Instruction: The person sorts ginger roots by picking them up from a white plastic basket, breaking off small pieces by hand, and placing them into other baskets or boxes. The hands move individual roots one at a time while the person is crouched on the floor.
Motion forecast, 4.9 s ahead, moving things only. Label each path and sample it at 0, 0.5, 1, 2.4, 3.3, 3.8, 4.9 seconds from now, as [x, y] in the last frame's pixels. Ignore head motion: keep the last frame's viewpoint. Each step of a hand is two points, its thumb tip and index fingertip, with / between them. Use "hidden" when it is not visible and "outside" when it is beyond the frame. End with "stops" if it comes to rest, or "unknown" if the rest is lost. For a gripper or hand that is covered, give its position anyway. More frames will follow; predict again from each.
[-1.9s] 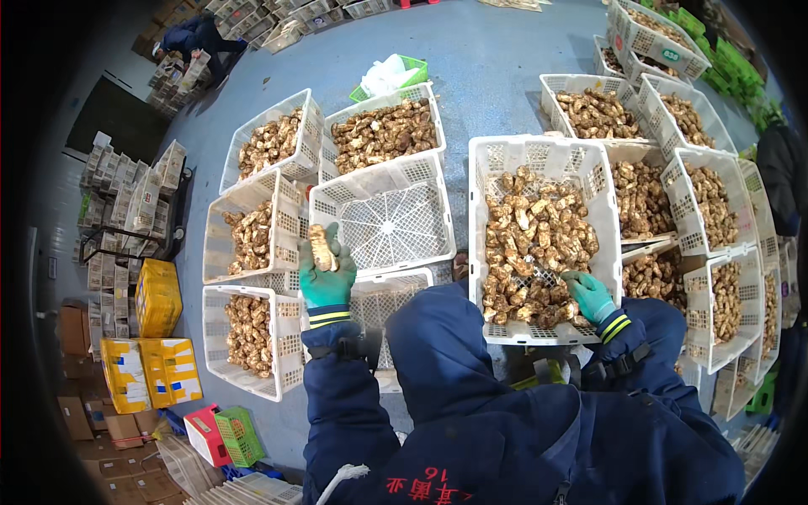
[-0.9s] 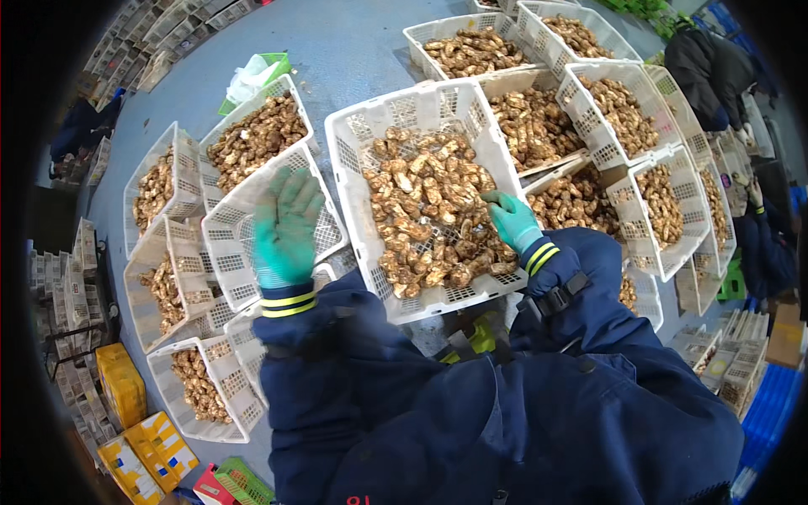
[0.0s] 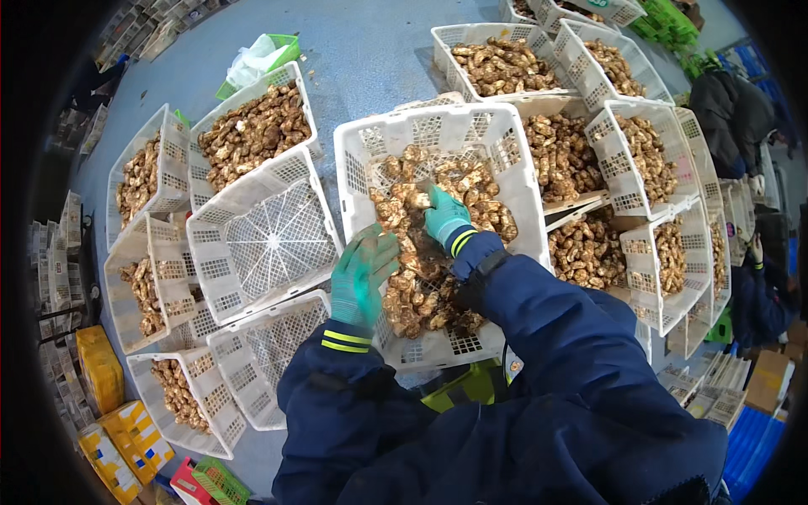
thick ginger root: hidden [427, 197] [406, 191] [359, 262] [386, 274] [375, 275] [347, 279]
long ginger root: hidden hidden hidden hidden [432, 254] [380, 241] [352, 248]
left hand: [362, 241]/[375, 230] [309, 236]/[327, 221] [361, 243]/[363, 227] [366, 250]/[367, 228] [388, 251]/[406, 236] [378, 251]/[393, 215] [304, 252]/[340, 208]
right hand: [429, 211]/[423, 188] [445, 209]/[441, 188] [405, 218]/[417, 209] [440, 243]/[444, 225] [451, 255]/[425, 228] [443, 308]/[436, 288] [475, 247]/[475, 226]

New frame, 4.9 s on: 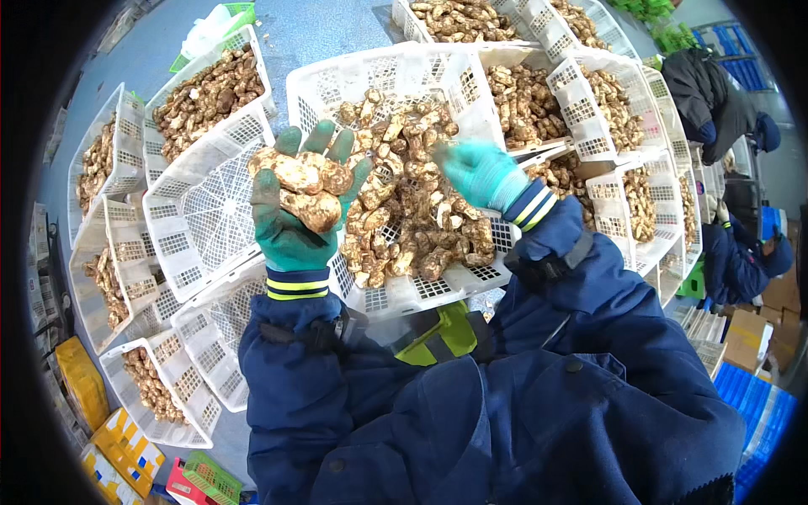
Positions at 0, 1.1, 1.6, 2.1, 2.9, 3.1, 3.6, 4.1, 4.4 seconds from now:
thick ginger root: [306, 206] [329, 215] [333, 215] [330, 200] [135, 375] hidden hidden hidden hidden
long ginger root: [311, 172] [337, 180] [343, 180] [341, 169] [125, 363] [119, 344] [106, 297] hidden hidden
broken ginger root with white flesh: hidden hidden hidden hidden [446, 243] [442, 243] [436, 219] [421, 214] [417, 199]
left hand: [259, 178]/[298, 133] [323, 169]/[340, 137] [323, 175]/[346, 135] [288, 155]/[343, 135] [118, 396]/[119, 375] [125, 427]/[128, 412] [95, 300]/[111, 271] [361, 196]/[357, 150] [387, 208]/[390, 188]
right hand: [442, 178]/[441, 159] [457, 267]/[448, 249] [454, 267]/[449, 256] [451, 265]/[447, 252] [452, 262]/[445, 237] [453, 258]/[446, 233] [440, 232]/[445, 220] [412, 244]/[401, 234] [444, 217]/[422, 192]

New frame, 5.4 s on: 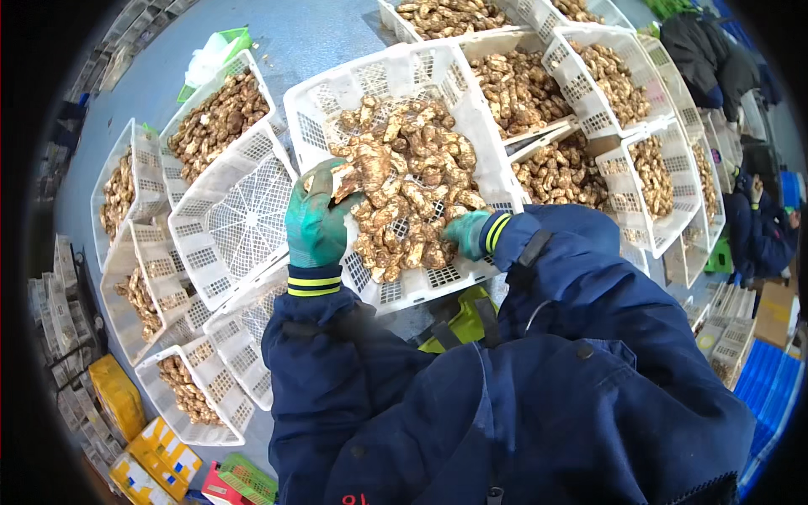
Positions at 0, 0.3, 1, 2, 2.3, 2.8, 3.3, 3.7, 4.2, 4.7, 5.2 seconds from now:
broken ginger root with white flesh: [347, 184] [316, 209] [431, 206] [331, 228] [292, 238] hidden hidden hidden hidden hidden hidden
brown ginger root: [374, 169] [348, 211] [383, 258] [292, 208] [258, 188] hidden hidden hidden hidden hidden hidden
small ginger piece with white tip: hidden hidden hidden hidden hidden hidden hidden hidden [393, 219] [394, 197] [376, 226]
left hand: [329, 180]/[333, 159] [283, 184]/[321, 161] [388, 214]/[395, 203] [405, 210]/[397, 188] [260, 202]/[274, 183] [104, 324]/[120, 313] [174, 256]/[199, 213] [376, 202]/[387, 194] [389, 193]/[403, 183] [383, 191]/[398, 177] [388, 205]/[393, 186]
right hand: [462, 253]/[448, 237] [452, 252]/[446, 245] [438, 188]/[430, 190] [418, 183]/[410, 170] [435, 157]/[419, 146] [488, 173]/[475, 173] [480, 200]/[473, 197] [459, 213]/[459, 197] [453, 214]/[445, 202] [456, 231]/[450, 219] [459, 166]/[427, 163]

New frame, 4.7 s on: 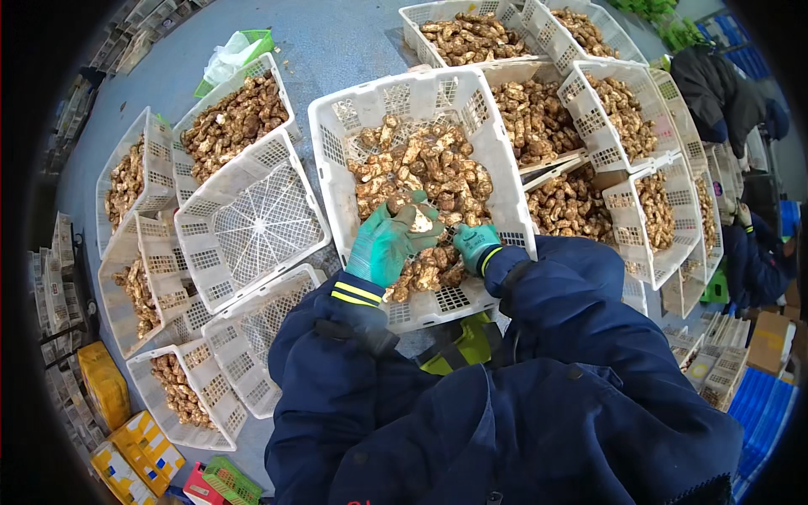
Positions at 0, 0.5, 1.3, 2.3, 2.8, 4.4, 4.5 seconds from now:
small ginger piece with white tip: [418, 218] [397, 245] [354, 237] [356, 228] hidden [352, 234] [356, 234]
left hand: [409, 212]/[422, 199] [411, 226]/[416, 208] [359, 212]/[355, 212] [357, 194]/[367, 184] [391, 222]/[397, 203] [360, 207]/[365, 195] [365, 206]/[370, 196]
right hand: [468, 255]/[462, 243] [484, 195]/[452, 188] [457, 264]/[455, 254] [471, 264]/[470, 255] [455, 251]/[432, 237] [444, 251]/[438, 237] [442, 240]/[434, 226]

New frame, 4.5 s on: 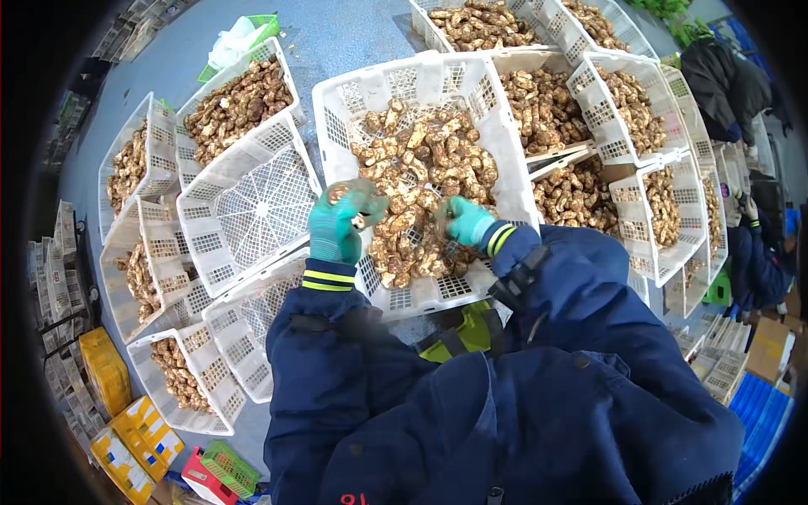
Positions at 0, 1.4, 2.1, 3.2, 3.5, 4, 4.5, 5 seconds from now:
stubby ginger root: hidden [407, 204] [399, 192] [213, 358] hidden hidden hidden hidden
left hand: [367, 192]/[372, 182] [397, 206]/[401, 186] [354, 173]/[397, 161] [193, 361]/[201, 343] [157, 353]/[168, 325] [293, 191]/[312, 175] [307, 187]/[326, 173] [328, 183]/[332, 170]
right hand: [445, 227]/[437, 213] [453, 175]/[440, 199] [469, 211]/[455, 193] [487, 213]/[486, 211] [478, 207]/[480, 203] [440, 206]/[437, 190] [421, 226]/[421, 215] [408, 199]/[419, 191]

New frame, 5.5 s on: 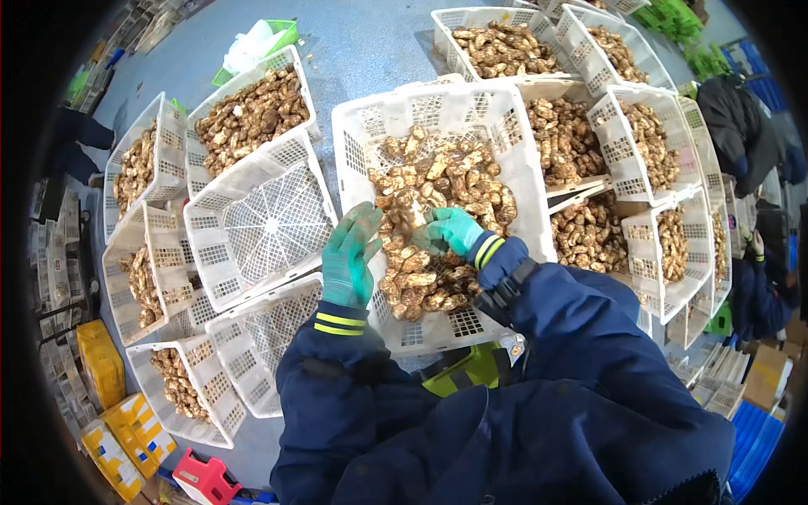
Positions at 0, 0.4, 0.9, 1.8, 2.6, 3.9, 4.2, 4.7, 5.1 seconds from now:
round-headed ginger root: [414, 221] [368, 225] [375, 222] hidden hidden hidden hidden hidden hidden
long round-headed ginger root: hidden hidden hidden [472, 222] [400, 215] [329, 224] [320, 221] [357, 215] [287, 226]
thick pale-ended ginger root: hidden hidden hidden hidden hidden [422, 153] [369, 221] [395, 243] [351, 229]
tan ginger root: hidden hidden hidden hidden hidden hidden hidden [428, 180] [308, 200]
left hand: [353, 221]/[365, 205] [377, 233]/[373, 208] [364, 237]/[366, 211] [269, 183]/[289, 165] [388, 221]/[412, 200] [364, 210]/[370, 177] [352, 208]/[362, 176] [395, 218]/[388, 196] [317, 208]/[340, 185]
right hand: [421, 230]/[424, 228] [440, 224]/[450, 224] [444, 182]/[449, 169] [484, 207]/[463, 178] [475, 169]/[469, 151] [438, 180]/[446, 168] [460, 204]/[469, 189] [443, 192]/[442, 192] [430, 210]/[441, 197]

